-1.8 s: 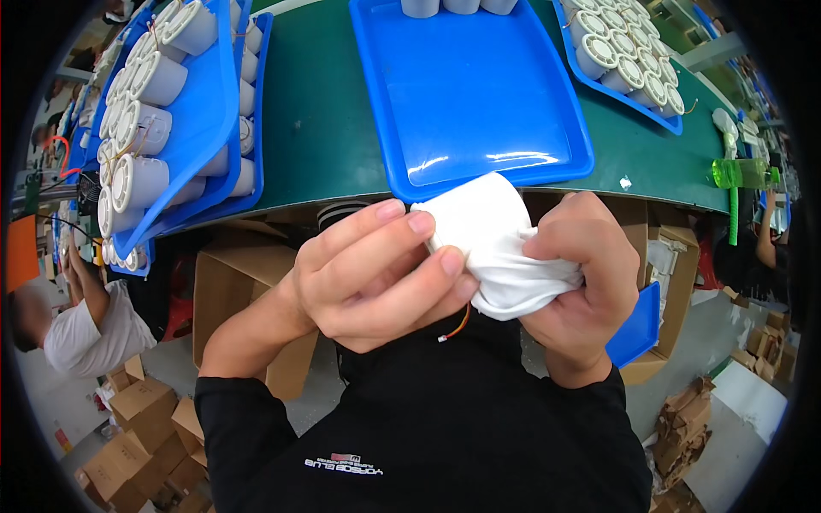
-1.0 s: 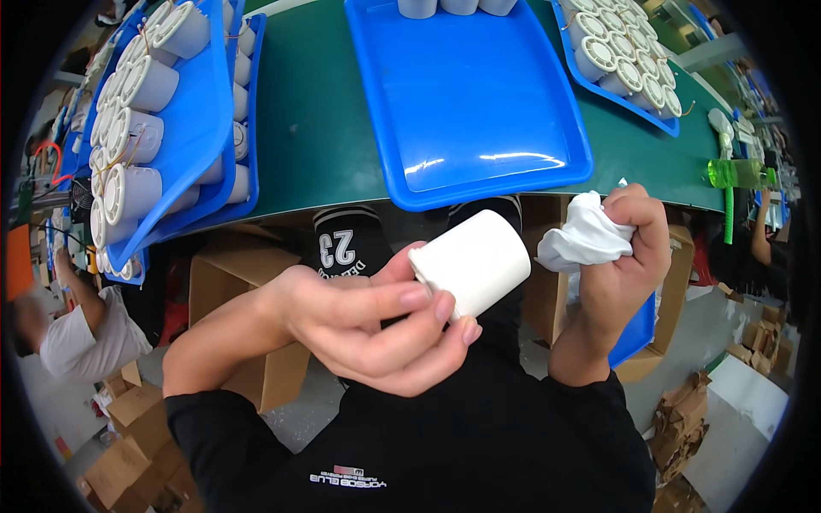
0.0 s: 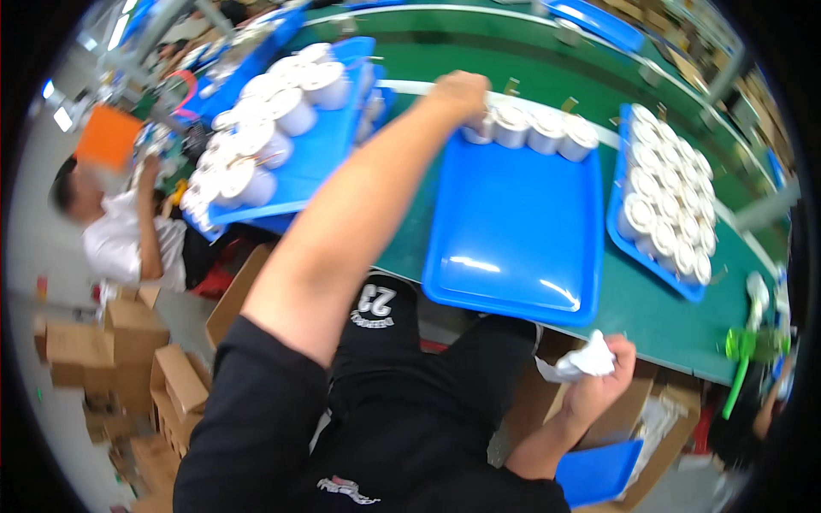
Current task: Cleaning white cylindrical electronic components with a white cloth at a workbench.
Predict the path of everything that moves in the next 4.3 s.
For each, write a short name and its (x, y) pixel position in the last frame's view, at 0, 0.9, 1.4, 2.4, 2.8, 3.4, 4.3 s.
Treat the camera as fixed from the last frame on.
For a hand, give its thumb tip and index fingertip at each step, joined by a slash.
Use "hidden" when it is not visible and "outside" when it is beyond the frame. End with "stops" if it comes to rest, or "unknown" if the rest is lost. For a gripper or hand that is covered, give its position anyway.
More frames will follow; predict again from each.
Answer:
white cloth: (581, 360) (543, 354) (545, 342) (530, 299) (535, 339) (526, 292) (520, 329)
white cylindrical component with wire: (248, 183) (250, 181) (238, 127) (481, 313) (459, 310) (452, 288) (446, 276)
left hand: (479, 133)/(473, 107) (253, 192)/(251, 157) (241, 155)/(247, 95) (457, 333)/(465, 266) (433, 322)/(445, 275) (421, 290)/(441, 263) (426, 314)/(415, 254)
right hand: (591, 346)/(603, 350) (565, 340)/(573, 337) (575, 340)/(588, 333) (561, 315)/(532, 255) (567, 344)/(518, 303) (528, 289)/(536, 264) (519, 325)/(545, 295)

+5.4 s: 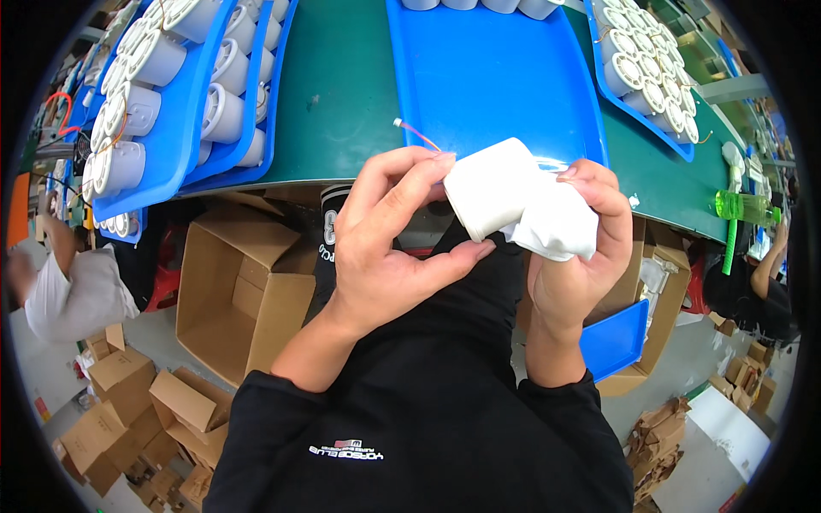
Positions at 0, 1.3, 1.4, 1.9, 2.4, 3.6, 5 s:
white cloth: (555, 218) (601, 215) (608, 216) (615, 216) (617, 219) (627, 163) (569, 181)
white cylindrical component with wire: (494, 187) (485, 141) (498, 133) (541, 130) (566, 96) (477, 43) (427, 13)
white cylindrical component with wire: (119, 168) (119, 168) (119, 168) (119, 168) (119, 168) (119, 168) (64, 181)
left hand: (476, 249)/(452, 150) (452, 180)/(423, 110) (452, 173)/(445, 123) (472, 166)/(508, 154) (500, 131)/(549, 127) (443, 57)/(485, 33) (78, 207)/(57, 146)
right hand: (538, 215)/(570, 191) (602, 209)/(619, 189) (608, 210)/(624, 189) (621, 213)/(632, 191) (623, 213)/(631, 193) (622, 143)/(638, 147) (555, 171)/(567, 140)

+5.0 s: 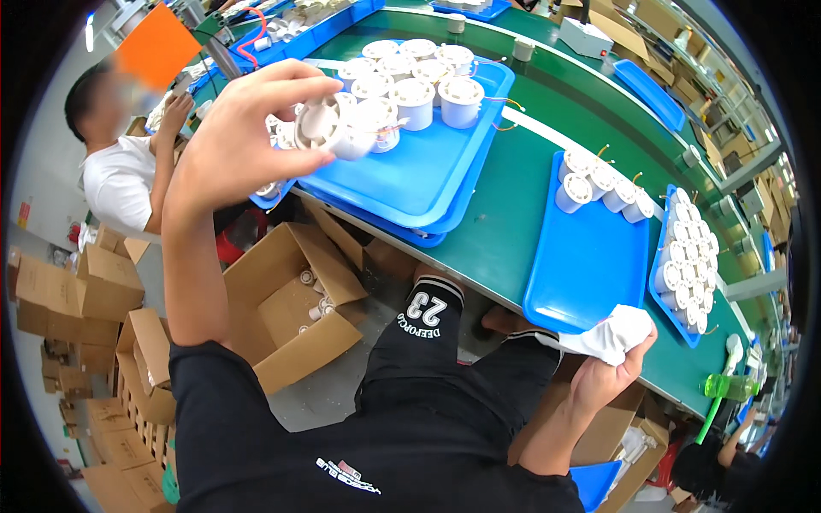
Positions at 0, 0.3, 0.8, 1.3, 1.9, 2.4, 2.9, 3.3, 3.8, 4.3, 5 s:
white cloth: (612, 336) (577, 298) (567, 368) (557, 395) (598, 368) (569, 384) (565, 381) (586, 363) (602, 368) (603, 372) (581, 367)
white cylindrical component with wire: (336, 126) (523, 285) (535, 382) (546, 362) (549, 328) (547, 347) (543, 345) (538, 338) (537, 336) (544, 358) (540, 347)
left hand: (321, 154)/(343, 91) (491, 297)/(534, 261) (520, 380)/(552, 365) (537, 373)/(555, 338) (530, 329)/(544, 328) (522, 339)/(542, 322) (533, 362)/(542, 316) (527, 360)/(535, 312) (519, 353)/(533, 305) (516, 355)/(536, 344) (519, 343)/(537, 342)
right hand: (606, 328)/(619, 312) (556, 310)/(591, 269) (562, 350)/(558, 332) (561, 336)/(544, 306) (593, 355)/(595, 338) (560, 368)/(568, 354) (541, 363)/(569, 358) (579, 354)/(589, 343) (604, 362)/(609, 347) (602, 363)/(608, 353) (562, 355)/(582, 344)

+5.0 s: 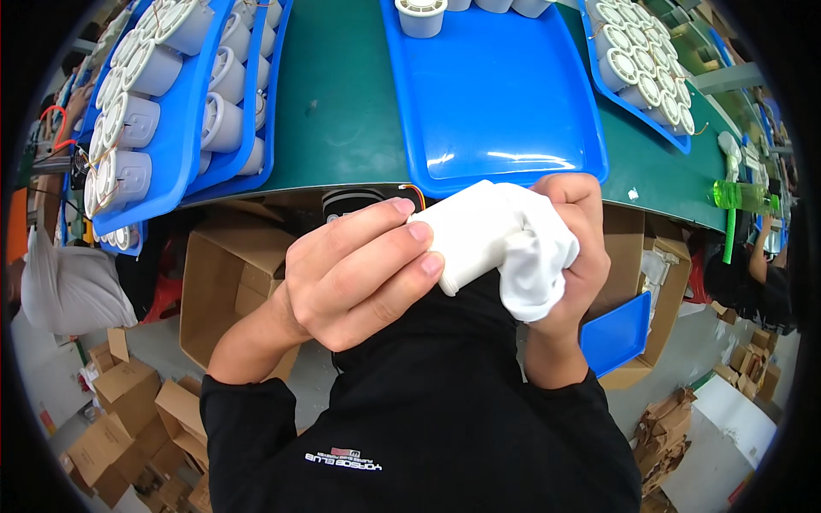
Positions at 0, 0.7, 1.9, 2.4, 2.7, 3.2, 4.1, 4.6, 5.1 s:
white cloth: (536, 250) (523, 213) (585, 190) (579, 199) (577, 211) (584, 216) (554, 241) (490, 271) (475, 247)
white cylindrical component with wire: (462, 236) (457, 224) (478, 169) (398, 58) (374, 56) (359, 62) (487, 2) (466, 14) (466, 14)
white cylindrical component with wire: hidden hidden hidden hidden hidden hidden (94, 192) (108, 190) (62, 196)
left hand: (416, 252)/(432, 248) (418, 248)/(441, 255) (420, 218)/(449, 232) (382, 116)/(342, 42) (299, 83)/(408, 58) (344, 62)/(455, 37) (496, 29)/outside (108, 196)/(93, 153) (58, 218)/(41, 183)
right hand: (495, 242)/(524, 212) (504, 201)/(525, 176) (583, 173)/(585, 155) (589, 186)/(589, 171) (589, 199)/(585, 186) (594, 208)/(587, 191) (554, 237)/(547, 224) (512, 279)/(478, 252) (497, 224)/(472, 198)

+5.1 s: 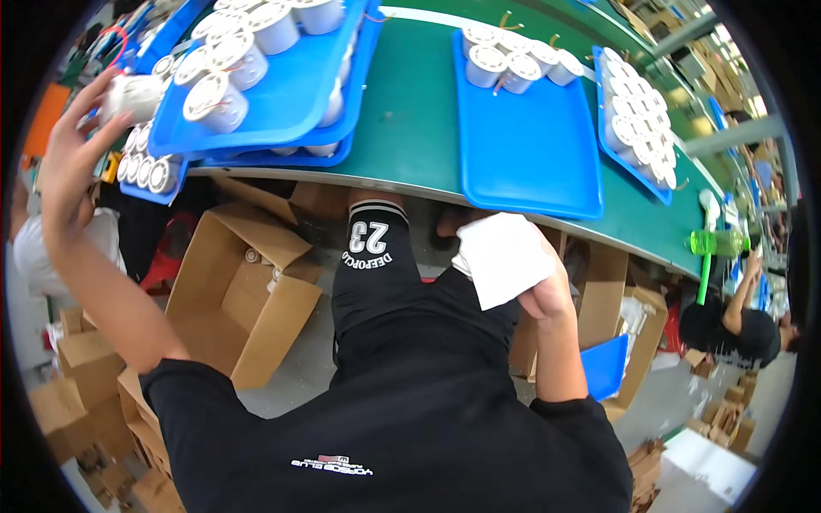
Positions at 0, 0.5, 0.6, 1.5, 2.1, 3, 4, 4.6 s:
white cloth: (503, 258) (545, 259) (567, 258) (544, 291) (539, 256) (574, 260) (563, 293) (580, 289)
white cylindrical component with wire: (133, 99) (469, 245) (480, 244) (515, 288) (505, 262) (507, 265) (524, 263) (531, 267)
left hand: (121, 116)/(112, 75) (458, 273)/(458, 211) (473, 275)/(475, 215) (501, 304)/(520, 255) (499, 289)/(509, 237) (485, 271)/(504, 266) (512, 285)/(510, 231) (504, 292)/(522, 230)
right hand: (523, 240)/(504, 219) (565, 244)/(551, 226) (573, 246)/(567, 230) (521, 296)/(531, 269) (538, 252)/(514, 229) (572, 275)/(577, 242) (543, 295)/(564, 282) (562, 294)/(581, 283)

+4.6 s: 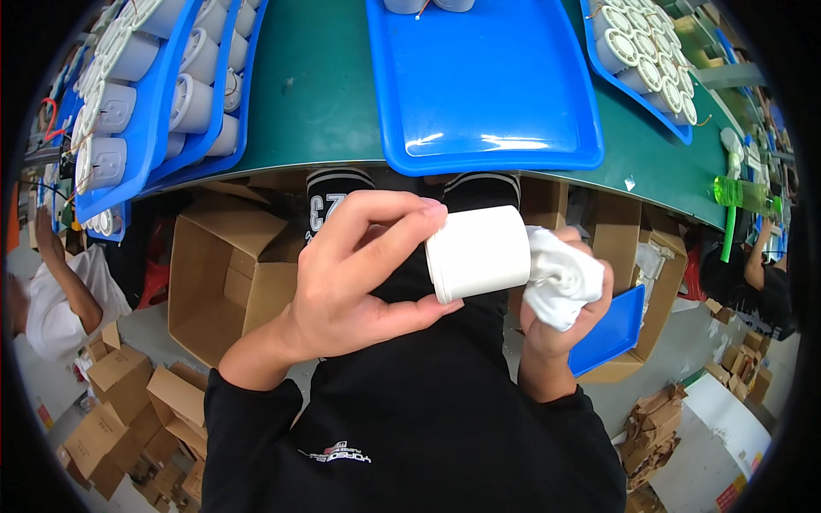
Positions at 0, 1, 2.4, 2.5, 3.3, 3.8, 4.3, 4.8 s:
white cloth: (561, 277) (597, 243) (548, 208) (528, 214) (493, 210) (482, 229) (477, 273) (566, 204)
white cylindrical component with wire: (478, 253) (491, 224) outside stops
white cylindrical component with wire: (101, 163) (101, 163) (108, 160) (114, 151) (477, 225) (471, 239) (449, 223) (444, 199)
left hand: (442, 291)/(446, 210) (441, 244)/(487, 258) (98, 158)/(77, 162) (112, 159)/(90, 154) (466, 249)/(481, 175) (470, 266)/(477, 194) (425, 259)/(428, 197) (432, 246)/(411, 162)
right hand: (532, 285)/(563, 267) (588, 253)/(608, 224) (543, 216)/(553, 184) (521, 221)/(531, 189) (498, 290)/(479, 220) (491, 239)/(483, 195) (493, 211)/(443, 229) (610, 213)/(578, 168)

